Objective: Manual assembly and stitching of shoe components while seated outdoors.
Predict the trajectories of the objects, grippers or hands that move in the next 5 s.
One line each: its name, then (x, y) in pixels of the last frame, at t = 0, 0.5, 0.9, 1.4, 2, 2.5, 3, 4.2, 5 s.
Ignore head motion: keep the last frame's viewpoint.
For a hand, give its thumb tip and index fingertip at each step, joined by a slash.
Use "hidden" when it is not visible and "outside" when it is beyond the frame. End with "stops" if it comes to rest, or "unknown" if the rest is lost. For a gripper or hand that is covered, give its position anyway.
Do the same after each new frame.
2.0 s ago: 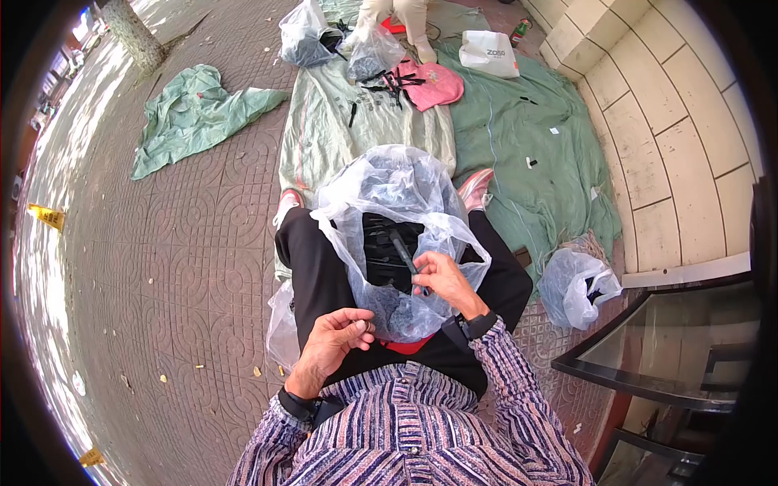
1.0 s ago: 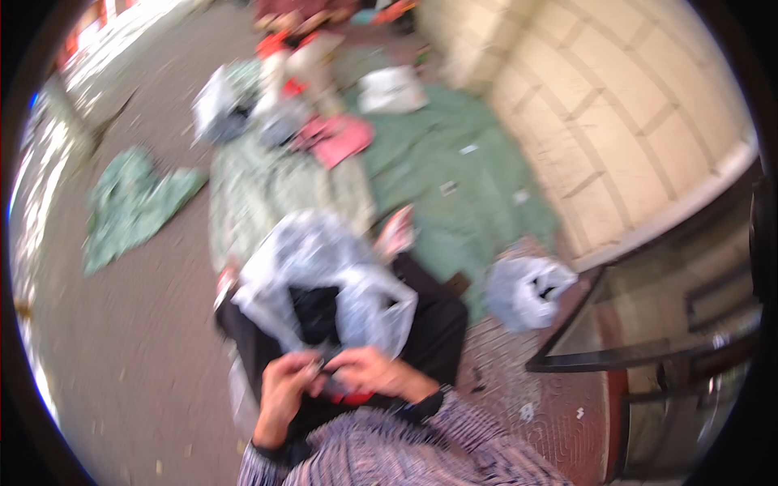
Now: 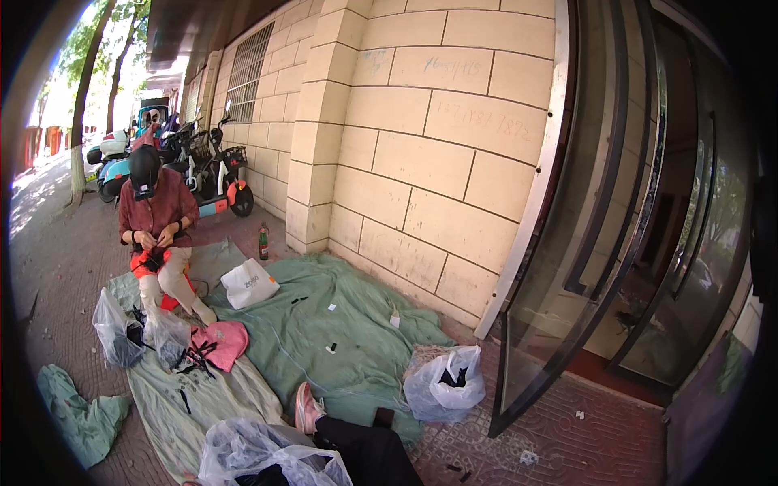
right hand: outside outside/(288, 484) (292, 476)/(292, 463) outside outside outside outside outside outside

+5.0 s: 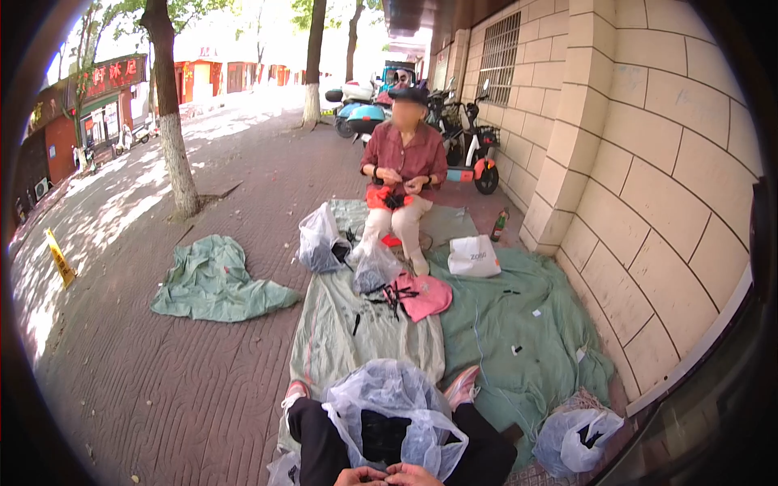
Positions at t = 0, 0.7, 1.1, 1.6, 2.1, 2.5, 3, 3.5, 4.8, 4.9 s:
black fabric strap: hidden hidden hidden (390, 480) (475, 423) hidden hidden hidden hidden hidden
black fabric strap: hidden hidden hidden hidden hidden hidden hidden (399, 463) (390, 478) (384, 477)
small metal rings: hidden hidden hidden hidden (372, 476) outside (356, 483) (366, 464) (381, 474) (378, 474)
left hand: (385, 484)/(388, 480) (387, 482)/(388, 475) outside/(393, 481) (388, 483)/(386, 478) (366, 477)/(372, 472) (354, 483)/(358, 478) (351, 482)/(355, 476) (362, 466)/(364, 457) (377, 478)/(380, 469) (372, 478)/(375, 468)
right hand: (392, 482)/(386, 479) (395, 484)/outside (386, 485)/(383, 479) (394, 482)/(394, 480) (476, 428)/(474, 429) (441, 427)/(441, 421) (393, 450)/(392, 444) (407, 476)/(400, 465) (392, 483)/(389, 474) (398, 485)/(395, 481)

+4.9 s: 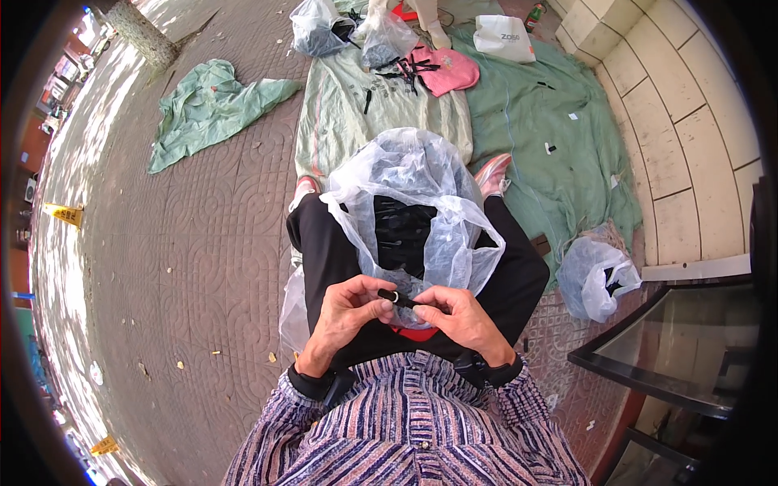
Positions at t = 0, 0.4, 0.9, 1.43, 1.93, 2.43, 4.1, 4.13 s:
black fabric strap: (402, 300) (403, 313) (433, 278) (459, 268) (478, 260) (442, 263) (412, 265) (412, 266)
small metal rings: (394, 296) (411, 314) hidden hidden hidden hidden hidden hidden
left hand: (387, 302)/(391, 286) (402, 323)/(405, 305) (408, 318)/(409, 298) (406, 232)/(404, 223) (294, 250)/(303, 255) (334, 301)/(332, 299) (319, 300)/(321, 298) (312, 303)/(314, 300)
right hand: (419, 312)/(416, 304) (421, 321)/(417, 317) (424, 307)/(422, 304) (512, 235)/(508, 232) (469, 280)/(466, 276) (430, 284)/(432, 290) (420, 281)/(422, 255) (422, 281)/(423, 256)

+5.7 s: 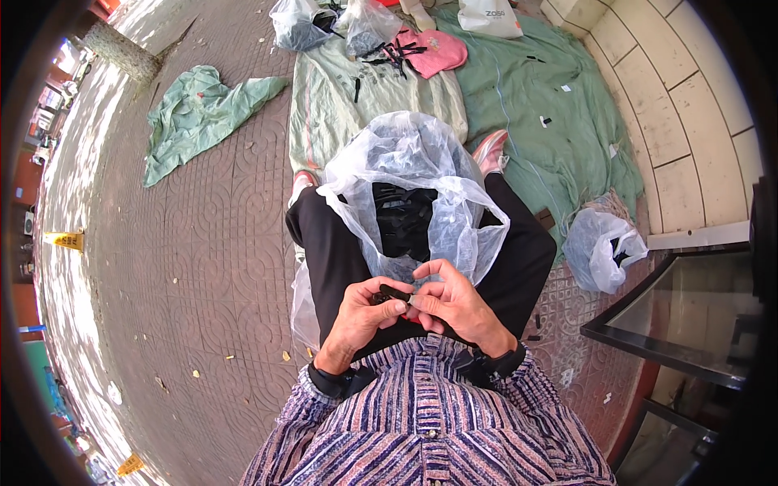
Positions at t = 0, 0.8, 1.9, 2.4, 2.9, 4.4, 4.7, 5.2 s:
black fabric strap: (399, 295) (417, 280) (419, 280) (417, 285) (415, 284) (424, 309) (423, 309) (409, 301)
left hand: (404, 303)/(407, 288) (411, 294)/(406, 284) (404, 286)/(412, 279) (405, 290)/(408, 286) (407, 285)/(407, 280) (415, 309)/(416, 298) (415, 311)/(417, 301) (395, 285)/(409, 285)
right hand: (419, 298)/(416, 290) (415, 279)/(425, 267) (424, 269)/(445, 254) (424, 273)/(442, 259) (411, 281)/(437, 267) (425, 293)/(426, 282) (423, 298)/(424, 286) (424, 290)/(421, 312)

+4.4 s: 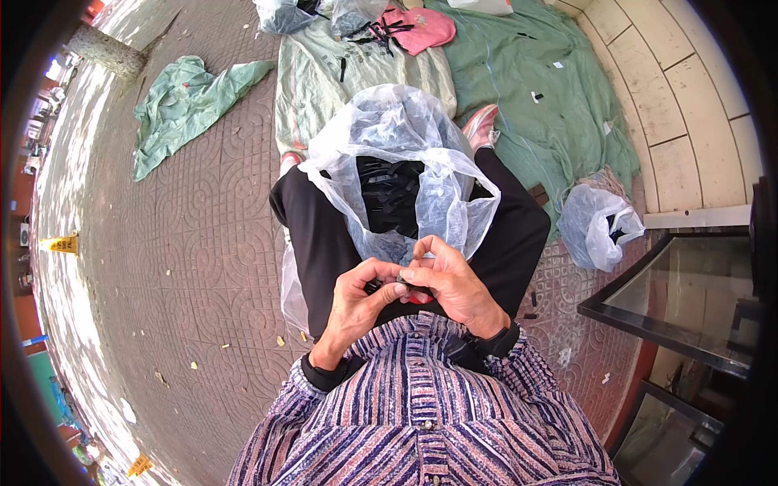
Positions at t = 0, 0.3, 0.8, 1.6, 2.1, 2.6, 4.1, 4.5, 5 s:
black fabric strap: (411, 286) (410, 286) (395, 278) (513, 159) hidden hidden hidden hidden hidden
black fabric strap: hidden hidden hidden hidden hidden (413, 218) (383, 277) (388, 275) (392, 277)
small metal rings: (372, 287) (371, 287) (372, 290) (380, 288) (365, 300) (364, 267) (363, 278) (371, 278) (376, 281)
left hand: (402, 286)/(403, 274) (402, 288)/(404, 278) (380, 261)/(395, 261) (384, 277)/(396, 269) (362, 294)/(375, 296) (369, 255)/(377, 244) (389, 282)/(389, 272) (398, 285)/(399, 273) (403, 286)/(402, 274)
right hand: (411, 269)/(412, 258) (409, 274)/(411, 262) (410, 266)/(409, 289) (516, 173)/(515, 167) (407, 201)/(403, 197) (416, 210)/(410, 181) (400, 275)/(402, 263) (408, 282)/(406, 287) (413, 277)/(411, 283)

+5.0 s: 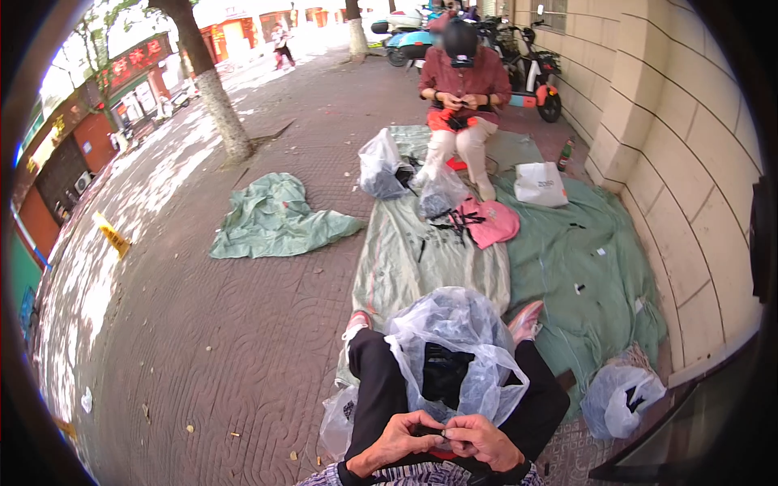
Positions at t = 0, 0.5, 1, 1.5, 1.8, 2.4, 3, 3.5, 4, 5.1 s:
black fabric strap: (432, 431) (429, 419) (449, 419) (444, 423) (444, 421) (442, 421) (438, 423) (444, 416) (437, 420) hidden
left hand: (438, 438)/(439, 430) (439, 421)/(435, 415) (443, 428)/(437, 421) (438, 424)/(434, 422) (438, 422)/(440, 420) (437, 422)/(437, 420) (437, 422)/(437, 420) (422, 420)/(437, 414) (434, 422)/(436, 416) (439, 439)/(440, 432)
right hand: (448, 433)/(445, 437) (438, 417)/(451, 406) (451, 410)/(461, 400) (448, 413)/(463, 402) (454, 410)/(467, 403) (453, 411)/(468, 404) (446, 416)/(467, 409) (441, 434)/(449, 422) (445, 425)/(445, 409) (445, 431)/(444, 426)

